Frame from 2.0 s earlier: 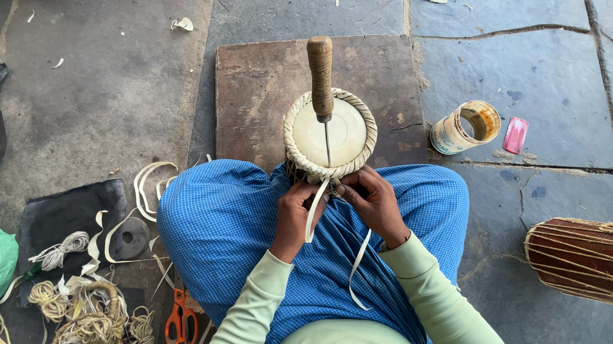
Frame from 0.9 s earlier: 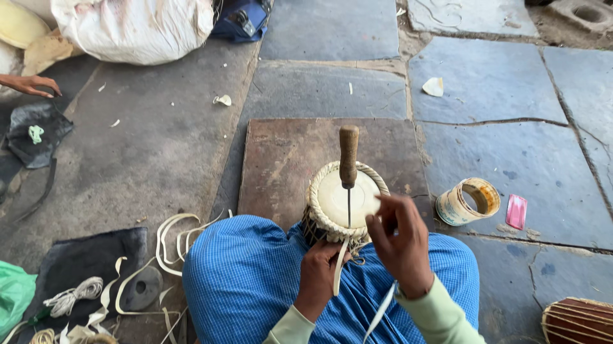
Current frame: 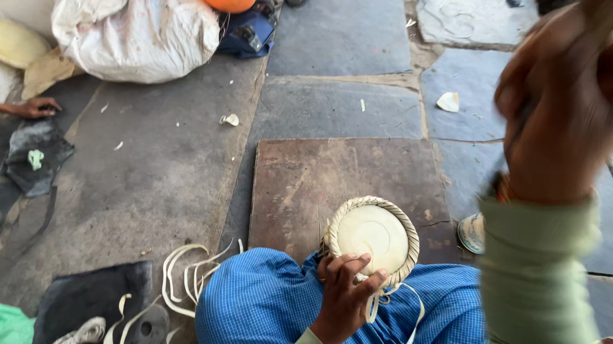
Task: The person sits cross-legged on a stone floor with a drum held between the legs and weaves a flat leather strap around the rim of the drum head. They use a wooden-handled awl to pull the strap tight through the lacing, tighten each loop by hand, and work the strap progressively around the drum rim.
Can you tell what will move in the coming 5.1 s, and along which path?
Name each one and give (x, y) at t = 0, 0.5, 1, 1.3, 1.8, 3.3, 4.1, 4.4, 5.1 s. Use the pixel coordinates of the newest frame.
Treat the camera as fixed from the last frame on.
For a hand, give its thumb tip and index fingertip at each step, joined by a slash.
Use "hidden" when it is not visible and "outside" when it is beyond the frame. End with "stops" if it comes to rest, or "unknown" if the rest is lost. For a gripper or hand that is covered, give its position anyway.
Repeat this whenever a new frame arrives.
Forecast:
wooden-handled awl: (546, 67) outside outside outside outside outside (608, 233) (586, 203) (409, 173)
small drum with braided rim: (372, 241) (375, 244) (374, 240) (375, 238) (370, 241) (375, 247) (376, 241) (384, 240) (377, 237)
flat cream leather strap: (372, 306) (372, 305) (370, 300) (371, 294) (405, 218) (383, 208) stops
left hand: (380, 289)/(387, 278) (376, 290)/(374, 268) (372, 286)/(370, 266) (372, 288)/(370, 270) (364, 287)/(369, 272) (376, 292)/(372, 275) (382, 247)/(374, 229) (384, 245)/(373, 215) (382, 242)/(368, 213)
right hand: (540, 126)/(507, 99) outside (376, 279)/(383, 270) (385, 264)/(387, 261) (394, 265)/(394, 256) outside (570, 227)/(606, 225) (558, 208)/(590, 200) (418, 178)/(435, 170)

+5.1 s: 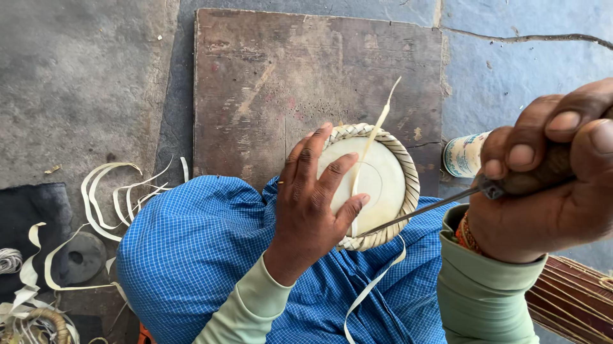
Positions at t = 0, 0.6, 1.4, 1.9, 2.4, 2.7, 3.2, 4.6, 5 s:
wooden-handled awl: (527, 177) (475, 189) (361, 174) (383, 169) stops
small drum with braided rim: (362, 186) (363, 189) (359, 205) (358, 189) (357, 185) (348, 179) stops
flat cream leather strap: (372, 285) (372, 285) (372, 285) (372, 285) outside (353, 296) (363, 317) (355, 311) (331, 303)
left hand: (369, 198)/(354, 157) (365, 195)/(354, 159) (348, 187)/(345, 156) (350, 183)/(345, 157) (344, 184)/(345, 159) (339, 250)/(319, 239) (325, 265)/(341, 269) (344, 275)/(347, 272) (336, 251)/(337, 248)
right hand: (478, 136)/(524, 127) (465, 73)/(476, 78) (323, 88)/(341, 106) (405, 188)/(405, 191) (346, 272)/(357, 271) (356, 314)/(346, 307) (386, 313)/(374, 318) (382, 311)/(380, 287) (353, 332)/(349, 305)

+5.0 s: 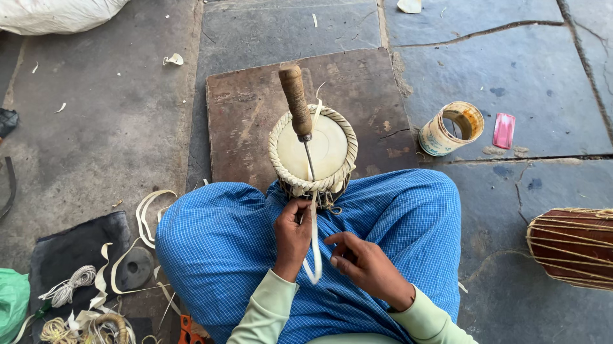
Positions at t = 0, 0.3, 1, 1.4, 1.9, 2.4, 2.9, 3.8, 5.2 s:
wooden-handled awl: (297, 105) (297, 105) (297, 105) (280, 90) outside (285, 288) (285, 288) (285, 288) hidden
small drum with braided rim: (313, 151) (313, 151) (320, 149) (317, 145) (325, 158) (315, 145) (311, 145) (318, 145) (322, 152)
flat cream leather strap: (316, 248) (312, 247) (321, 230) (318, 219) (328, 216) (325, 209) (300, 211) (452, 119) (335, 117)
left hand: (314, 207)/(316, 205) (321, 210)/(322, 207) (322, 205)/(311, 196) (325, 195)/(324, 172) (327, 197)/(333, 190) (318, 182)/(305, 166) (314, 186)/(302, 176) (315, 192)/(310, 178) (326, 160)/(318, 154)
right hand: (332, 260)/(328, 243) (333, 252)/(329, 238) (336, 166)/(343, 147) (268, 101)/(283, 48) outside (331, 263)/(318, 257) (322, 151)/(322, 152) (361, 109)/(345, 112) (332, 255)/(329, 247)

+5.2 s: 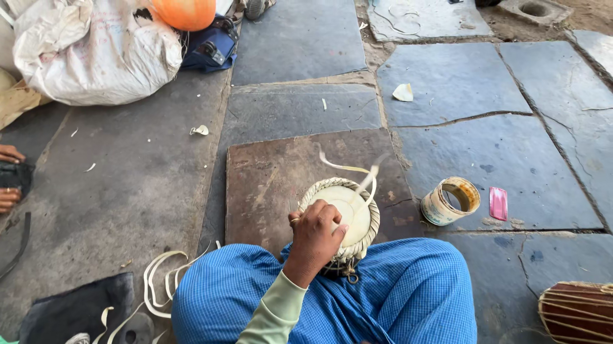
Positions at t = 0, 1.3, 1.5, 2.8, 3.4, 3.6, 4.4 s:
wooden-handled awl: hidden (330, 147) (286, 136) (487, 300) (472, 343) (481, 340) outside
small drum with braided rim: (340, 220) (331, 212) (336, 220) (329, 214) (329, 213) (331, 214) (330, 219)
flat cream leather strap: (368, 182) (368, 182) (368, 182) (368, 182) (368, 182) (368, 182) (330, 239)
left hand: (345, 228)/(338, 222) (329, 203)/(330, 195) (329, 204)/(329, 195) (325, 205)/(319, 200) (325, 205)/(319, 200) (325, 205)/(321, 200) (331, 217)/(331, 213)
right hand: (349, 326)/(344, 317) (370, 143)/(357, 147) (306, 144)/(290, 154) (502, 316)/(458, 280) outside/(466, 330) outside/(457, 334) (410, 323)/(394, 314)

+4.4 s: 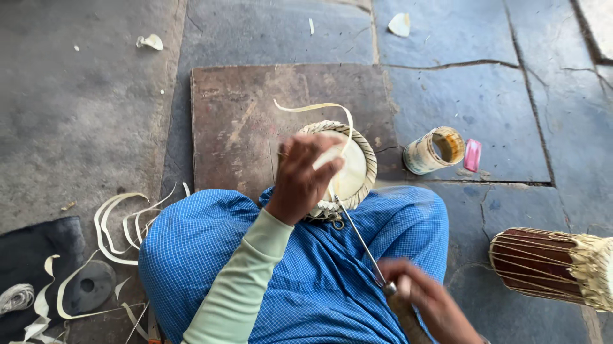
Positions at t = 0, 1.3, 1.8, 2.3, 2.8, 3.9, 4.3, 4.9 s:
wooden-handled awl: (400, 308) (433, 335) (424, 321) (422, 313) (408, 302) (396, 291) stops
flat cream leather strap: (332, 191) (368, 235) (379, 236) (333, 174) (328, 173) (332, 168) (331, 167) (347, 165)
left hand: (338, 168)/(340, 164) (395, 265)/(387, 269) (415, 278)/(401, 278) (340, 196)/(326, 204) (329, 192)/(320, 196) (333, 191)/(324, 198) (332, 190)/(322, 197) (348, 197)/(340, 199)
right hand: (406, 275)/(385, 264) (409, 287)/(409, 261) (412, 285)/(408, 282) (422, 312)/(417, 263) (375, 303)/(369, 269) (391, 295)/(373, 262) stops

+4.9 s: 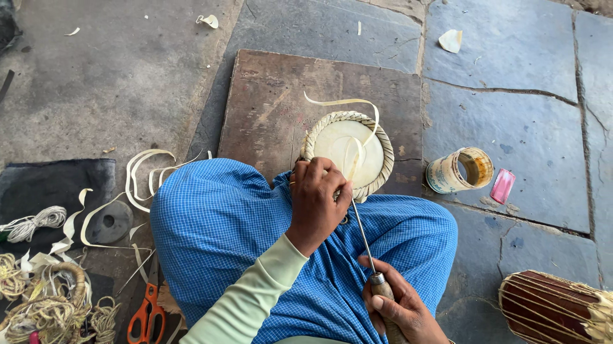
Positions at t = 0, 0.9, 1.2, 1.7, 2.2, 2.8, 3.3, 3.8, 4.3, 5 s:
wooden-handled awl: (381, 291) (378, 322) (378, 322) (378, 322) (378, 322) (378, 322) (378, 322) (528, 259) (456, 166) (517, 246)
small drum with braided rim: (349, 156) (350, 152) (346, 153) (352, 154) (355, 148) (358, 152) (347, 156) (349, 156) (344, 144) (340, 145)
flat cream leather strap: (374, 110) (374, 110) (374, 110) (374, 110) (395, 97) (393, 140) stops
flat cream leather strap: (356, 155) (349, 159) (342, 174) (386, 231) (347, 204) (356, 204) (359, 228) stops
left hand: (351, 185)/(342, 185) (346, 185)/(336, 182) (341, 182)/(335, 174) (364, 169)/(348, 160) (373, 163)/(366, 152) (367, 136)/(364, 132) (360, 138)/(359, 131) (357, 135)/(354, 128) (351, 128)/(348, 126) (348, 125)/(345, 124)
right hand: (374, 293)/(364, 261) (353, 208)/(358, 195) (364, 226)/(370, 226) (392, 207)/(370, 208) (355, 206)/(344, 209) (364, 201)/(355, 208) (386, 285)/(389, 275) (529, 259)/(518, 236) (458, 156)/(473, 145) (533, 259)/(525, 212)

